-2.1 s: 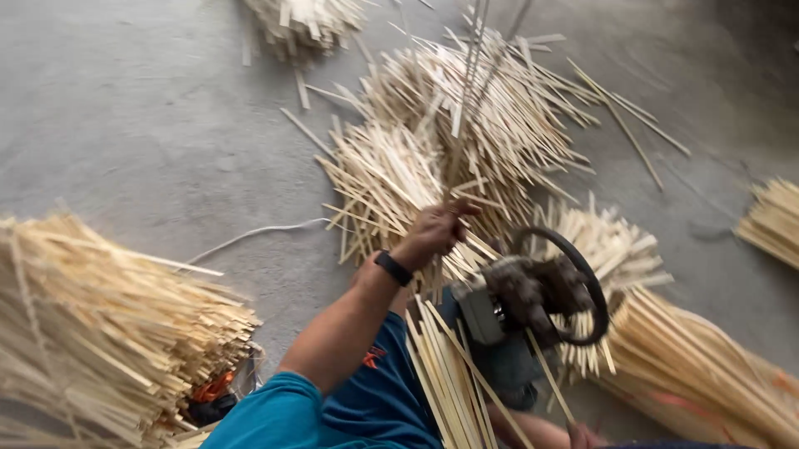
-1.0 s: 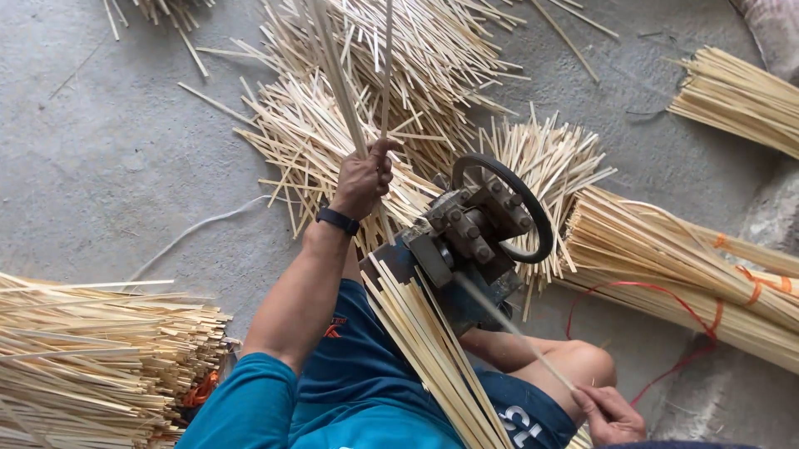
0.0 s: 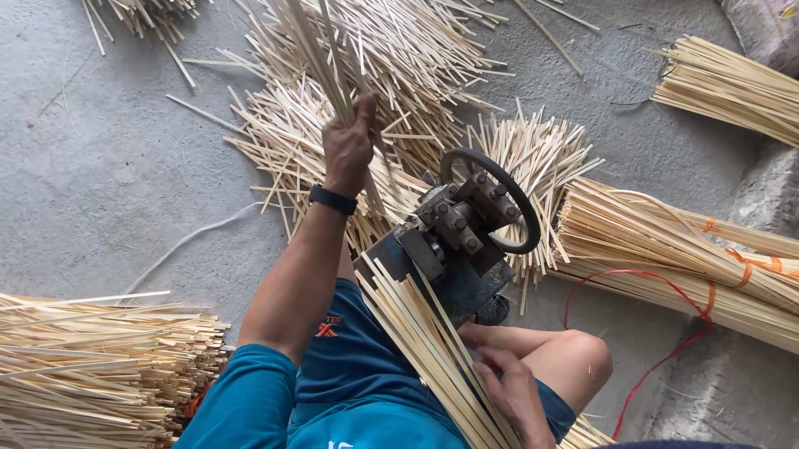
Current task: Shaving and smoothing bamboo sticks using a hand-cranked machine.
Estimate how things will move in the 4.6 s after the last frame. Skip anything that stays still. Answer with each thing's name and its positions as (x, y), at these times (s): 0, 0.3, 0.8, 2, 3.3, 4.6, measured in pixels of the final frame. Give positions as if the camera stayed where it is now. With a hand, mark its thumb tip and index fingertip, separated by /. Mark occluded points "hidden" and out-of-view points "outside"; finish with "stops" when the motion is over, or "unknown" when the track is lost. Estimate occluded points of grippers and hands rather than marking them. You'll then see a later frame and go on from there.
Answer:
bunch of shaved bamboo sticks: (331, 81) (357, 92) (401, 110) (318, 89) hidden (392, 122)
flat bamboo stick: (372, 125) (445, 216) (553, 350) hidden hidden hidden
left hand: (373, 105)/(387, 112) (486, 274)/(490, 276) (423, 153)/(425, 167) (350, 103)/(368, 113) (461, 176)/(463, 190) (416, 161)/(418, 172)
right hand: (479, 364)/(481, 353) (512, 326)/(539, 296) (553, 345)/(557, 340) (506, 367)/(505, 358) (514, 332)/(539, 307) (464, 370)/(464, 363)

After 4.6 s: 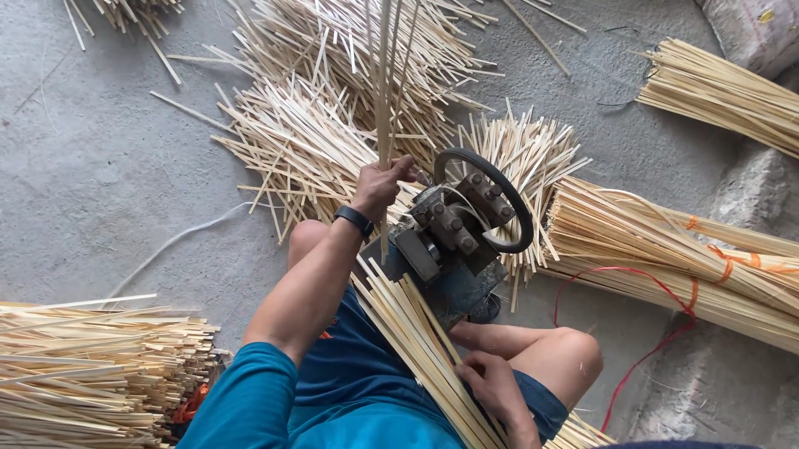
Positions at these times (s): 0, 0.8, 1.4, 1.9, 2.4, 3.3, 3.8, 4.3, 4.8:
bunch of shaved bamboo sticks: (385, 118) (344, 113) (344, 111) (371, 115) (334, 81) (362, 105) (378, 118) (311, 93) (332, 113)
flat bamboo stick: hidden hidden (591, 357) (519, 295) (389, 135) hidden hidden hidden hidden
flat bamboo stick: hidden hidden hidden hidden hidden (533, 325) (484, 268) hidden hidden
flat bamboo stick: hidden hidden hidden hidden hidden hidden hidden (480, 347) (544, 337)
left hand: (409, 157)/(412, 169) (381, 157)/(380, 164) (382, 158)/(382, 163) (405, 165)/(404, 167) (374, 99)/(383, 110) (395, 143)/(399, 148) (406, 157)/(410, 162) (345, 107)/(362, 113) (357, 133)/(370, 141)
right hand: (460, 365)/(460, 358) (559, 353)/(558, 349) (607, 379)/(610, 378) (509, 287)/(513, 280) (508, 298)/(513, 292) (552, 339)/(551, 340) (508, 307)/(508, 309) (486, 357)/(486, 353) (547, 357)/(547, 345)

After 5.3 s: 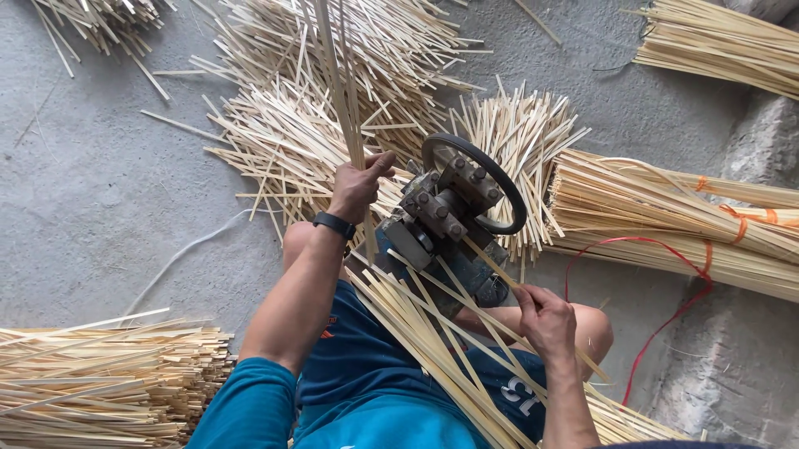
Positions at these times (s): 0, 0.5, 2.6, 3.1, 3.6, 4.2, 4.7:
bunch of shaved bamboo sticks: (350, 125) (301, 92) (265, 100) (254, 120) (247, 140) (342, 127) (364, 121)
flat bamboo stick: (512, 284) (369, 135) hidden hidden hidden hidden hidden
flat bamboo stick: hidden hidden hidden hidden hidden (535, 315) (510, 281)
left hand: (389, 153)/(389, 158) (338, 102)/(350, 105) (303, 137)/(306, 121) (277, 137)/(292, 142) (275, 147)/(293, 159) (374, 155)/(380, 163) (397, 157)/(398, 157)
right hand: (518, 291)/(519, 285) (502, 315)/(503, 312) unknown

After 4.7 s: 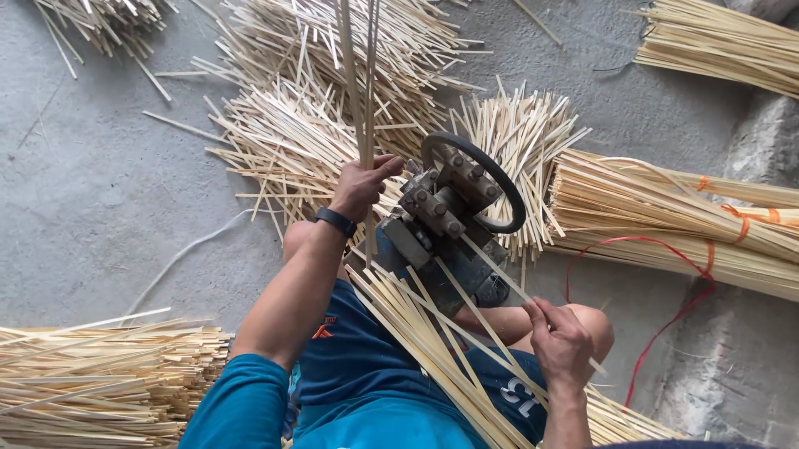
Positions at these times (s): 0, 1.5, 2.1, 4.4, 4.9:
bunch of shaved bamboo sticks: (365, 125) (346, 137) (333, 148) (361, 97) (397, 107)
left hand: (398, 161)/(399, 161) (376, 163)/(389, 178) (364, 181)/(369, 191) (399, 142)/(406, 149) (424, 160)/(432, 168)
right hand: (529, 305)/(536, 299) (528, 307)/(535, 303) (496, 358)/(496, 353) unknown

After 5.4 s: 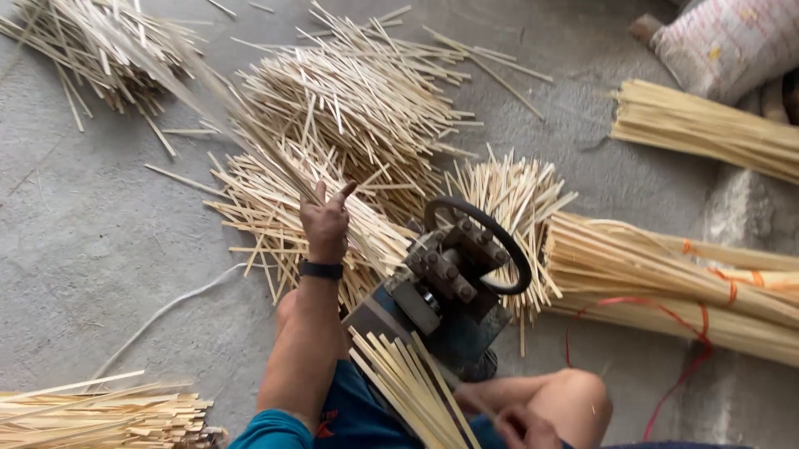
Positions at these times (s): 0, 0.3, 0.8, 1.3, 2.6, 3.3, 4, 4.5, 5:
bunch of shaved bamboo sticks: (256, 143) (270, 167) (307, 164) (347, 166) (348, 171) (375, 175) (360, 170) (341, 168) (323, 169)
flat bamboo stick: (481, 405) (518, 388) (562, 381) (421, 246) hidden hidden hidden hidden hidden
flat bamboo stick: hidden hidden hidden hidden (564, 338) (469, 297) hidden hidden hidden
flat bamboo stick: hidden hidden hidden hidden (490, 385) (490, 385) (516, 331) (391, 208) (378, 185)
left hand: (338, 193)/(323, 181) (317, 185)/(329, 180) (347, 186)/(351, 194) (387, 198)/(392, 200) (378, 207)/(402, 211) (404, 204)/(410, 212) (398, 202)/(401, 202) (371, 184)/(381, 186) (369, 194)/(381, 201)
right hand: (507, 423)/(506, 416) (573, 427)/(572, 414) (610, 431)/(613, 420) (509, 387)/(514, 371) (550, 352)/(555, 333) (504, 373)/(511, 360) (519, 345)/(527, 332) (469, 428)/(469, 427) (496, 384)/(501, 361)

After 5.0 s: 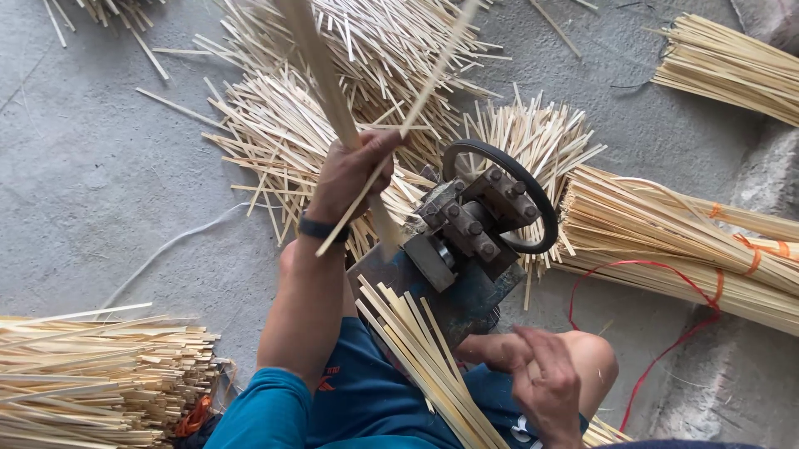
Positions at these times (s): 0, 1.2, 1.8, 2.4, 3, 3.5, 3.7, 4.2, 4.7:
bunch of shaved bamboo sticks: (337, 106) (370, 119) (373, 120) (371, 124) (372, 124) (458, 129) (608, 231) (339, 107) (377, 123)
flat bamboo stick: (402, 130) (514, 283) hidden hidden hidden hidden hidden hidden hidden
flat bamboo stick: hidden hidden (508, 362) (573, 349) (418, 177) (518, 189) (527, 310) (573, 346) (424, 181)
left hand: (390, 140)/(403, 149) (402, 146)/(405, 152) (403, 143)/(408, 148) (406, 152)/(408, 155) (405, 148)/(411, 148) (450, 215)/(457, 222) (492, 291)/(475, 308) (379, 134)/(389, 145) (408, 146)/(416, 156)
right hand: (508, 351)/(515, 329) (526, 320)/(540, 303) (519, 369)/(519, 363) (602, 382)/(605, 367) (504, 380)/(510, 367) (540, 336)/(574, 305) (531, 318)/(541, 291) (549, 332)/(555, 322) (497, 361)/(501, 349)

